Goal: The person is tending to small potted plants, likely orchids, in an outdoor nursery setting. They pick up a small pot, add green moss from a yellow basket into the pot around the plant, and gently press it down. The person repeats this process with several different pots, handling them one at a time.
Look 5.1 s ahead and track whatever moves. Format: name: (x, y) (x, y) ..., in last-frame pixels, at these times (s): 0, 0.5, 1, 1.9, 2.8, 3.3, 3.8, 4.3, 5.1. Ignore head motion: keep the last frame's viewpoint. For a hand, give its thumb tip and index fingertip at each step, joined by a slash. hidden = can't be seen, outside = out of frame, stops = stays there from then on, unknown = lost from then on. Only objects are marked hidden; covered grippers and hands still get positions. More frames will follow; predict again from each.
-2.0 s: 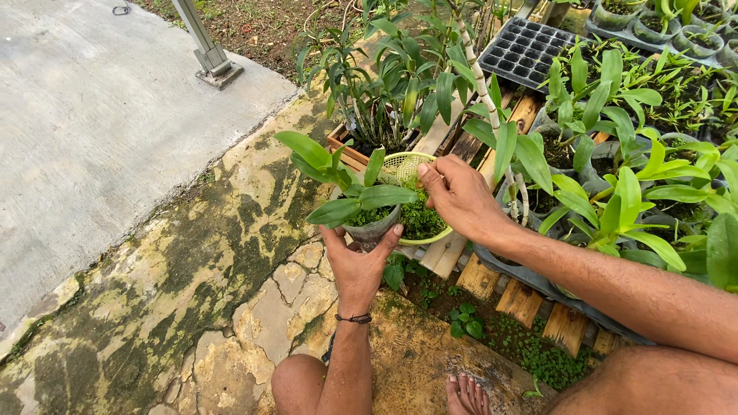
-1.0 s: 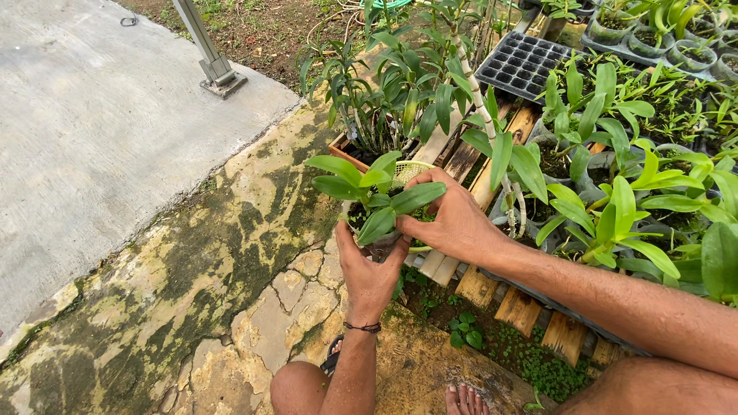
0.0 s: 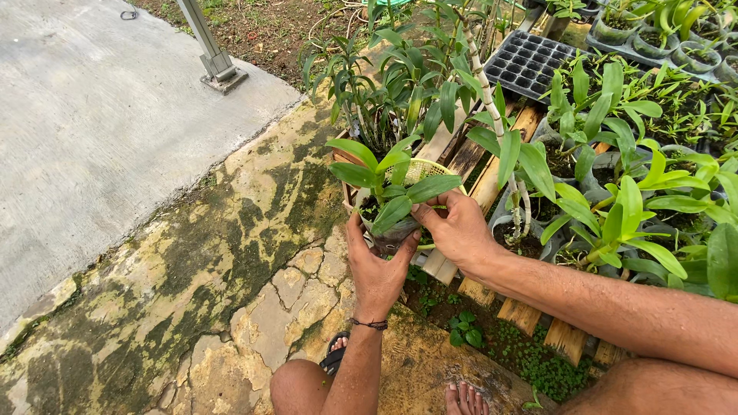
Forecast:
left hand: (416, 230)/(366, 205) (419, 229)/(367, 200) (409, 229)/(367, 202) (396, 235)/(355, 199) (409, 244)/(369, 200) (406, 242)/(370, 199) (383, 243)/(349, 201) (394, 243)/(357, 203) (419, 238)/(360, 199)
right hand: (415, 200)/(415, 213) (422, 195)/(419, 211) (452, 164)/(449, 176) (412, 194)/(413, 189) (414, 214)/(415, 203) (411, 203)/(415, 200) (437, 171)/(442, 170) (437, 205)/(432, 202) (384, 209)/(396, 174)

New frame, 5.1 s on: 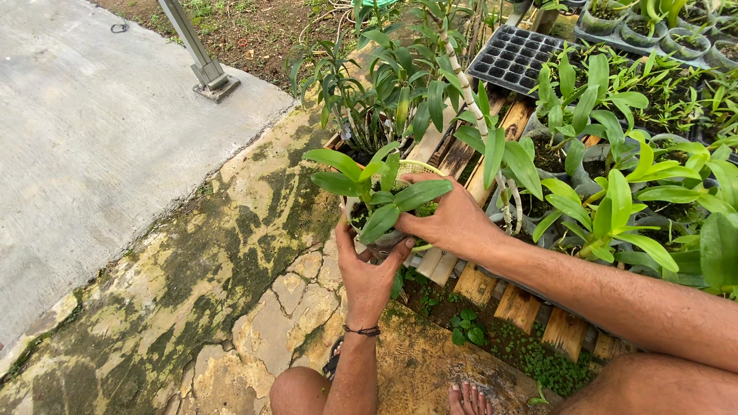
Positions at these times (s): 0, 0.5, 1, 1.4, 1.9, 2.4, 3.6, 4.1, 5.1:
small orchid in translucent plastic pot: (376, 218) (380, 217) (377, 218) (375, 218) (363, 216) (359, 219) (373, 217) stops
left hand: (410, 240)/(351, 204) (415, 240)/(354, 208) (406, 238)/(352, 206) (399, 239)/(348, 208) (383, 234)/(342, 206) (397, 234)/(345, 204) (407, 236)/(337, 205) (399, 233)/(341, 205) (402, 240)/(339, 212)
right hand: (372, 213)/(384, 177) (370, 209)/(375, 193) (391, 203)/(386, 216) (399, 200)/(397, 205) (409, 190)/(416, 193) (397, 219)/(391, 215) (391, 218)/(402, 213) (413, 194)/(406, 205) (395, 204)/(383, 193)

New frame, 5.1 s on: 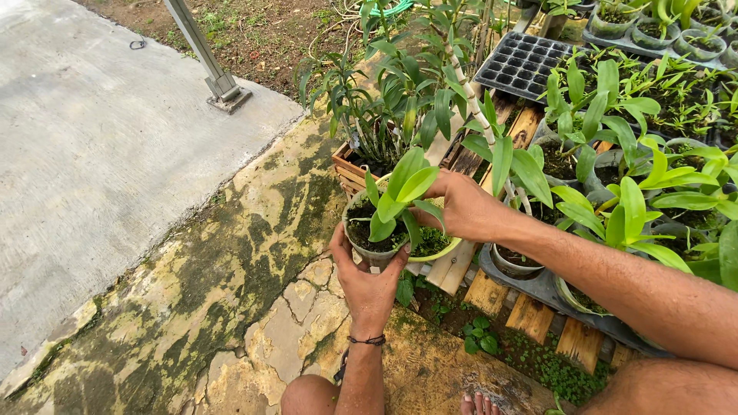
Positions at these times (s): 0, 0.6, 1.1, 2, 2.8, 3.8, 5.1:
small orchid in translucent plastic pot: (376, 228) (373, 227) (369, 227) (379, 227) (383, 226) (360, 226) (372, 211)
left hand: (409, 249)/(346, 221) (408, 250)/(346, 218) (406, 245)/(342, 220) (419, 242)/(357, 219) (419, 244)/(354, 218) (403, 236)/(327, 217) (407, 229)/(336, 203)
right hand: (402, 213)/(390, 203) (396, 205)/(381, 196) (436, 203)/(421, 186) (405, 220)/(407, 213) (400, 215)/(419, 233) (431, 186)/(428, 187) (406, 205)/(423, 209)

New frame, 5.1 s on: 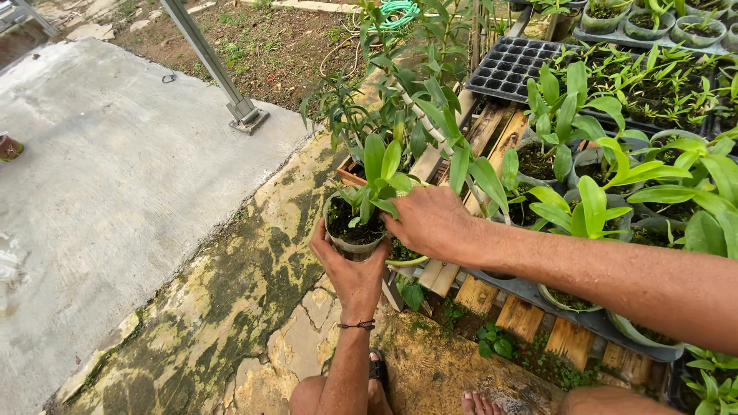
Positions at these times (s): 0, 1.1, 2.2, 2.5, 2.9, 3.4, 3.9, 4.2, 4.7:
small orchid in translucent plastic pot: (355, 221) (363, 225) (378, 216) (383, 206) stops
left hand: (388, 236)/(323, 216) (389, 248)/(355, 212) (378, 246)/(352, 223) (375, 235)/(337, 204) (369, 228)/(359, 217) (356, 212)/(350, 198) (355, 207)/(358, 209) (372, 217)/(371, 221) (364, 208)/(368, 222)
right hand: (384, 214)/(403, 218) (418, 215)/(410, 216) (380, 243)/(396, 195) (385, 245)/(404, 186) (390, 236)/(410, 184) (394, 234)/(414, 181) (403, 233)/(422, 188) (396, 233)/(411, 192) (395, 233)/(410, 190)

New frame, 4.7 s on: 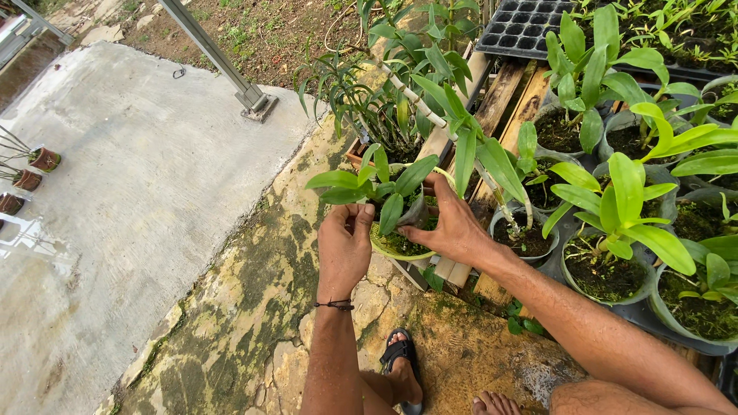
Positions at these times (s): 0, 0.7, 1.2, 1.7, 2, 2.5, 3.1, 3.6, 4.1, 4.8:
small orchid in translucent plastic pot: (393, 201) (401, 201) (396, 204) (399, 201) (403, 194) (407, 187) (385, 203) (384, 205) (385, 209) (381, 216)
left hand: (366, 206)/(373, 219) (378, 209)/(381, 212) (390, 207)/(393, 203) (387, 205)/(394, 200) (366, 213)/(369, 211) (383, 226)/(378, 202) (418, 224)/(340, 192) (417, 224)/(337, 195) (419, 224)/(337, 196) (411, 237)/(359, 203)
right hand: (402, 228)/(416, 180) (406, 227)/(422, 178) (405, 232)/(411, 180) (407, 232)/(417, 179) (409, 231)/(427, 179) (410, 218)/(437, 167) (406, 230)/(431, 184) (413, 203)/(418, 194) (418, 198)/(407, 195) (425, 197)/(408, 186)

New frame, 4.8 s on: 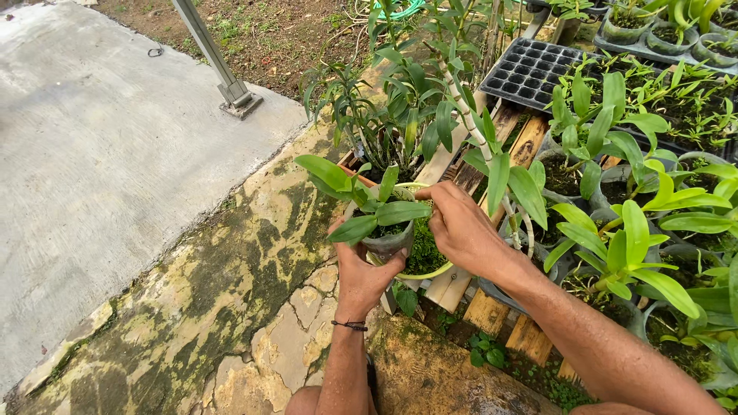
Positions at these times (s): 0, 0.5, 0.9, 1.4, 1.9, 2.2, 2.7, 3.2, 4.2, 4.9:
left hand: (411, 255)/(361, 214) (411, 255)/(396, 221) (413, 260)/(390, 222) (419, 271)/(388, 214) (420, 264)/(382, 216) (411, 252)/(390, 218) (410, 245)/(355, 202) (418, 239)/(346, 196) (421, 249)/(354, 201) (433, 250)/(365, 205)
right hand: (436, 217)/(418, 204) (413, 242)/(408, 221) (403, 253)/(395, 255) (415, 245)/(420, 257) (399, 244)/(402, 247) (409, 226)/(404, 226) (436, 232)/(409, 215) (404, 226)/(409, 227) (401, 231)/(402, 235) (396, 249)/(400, 248)

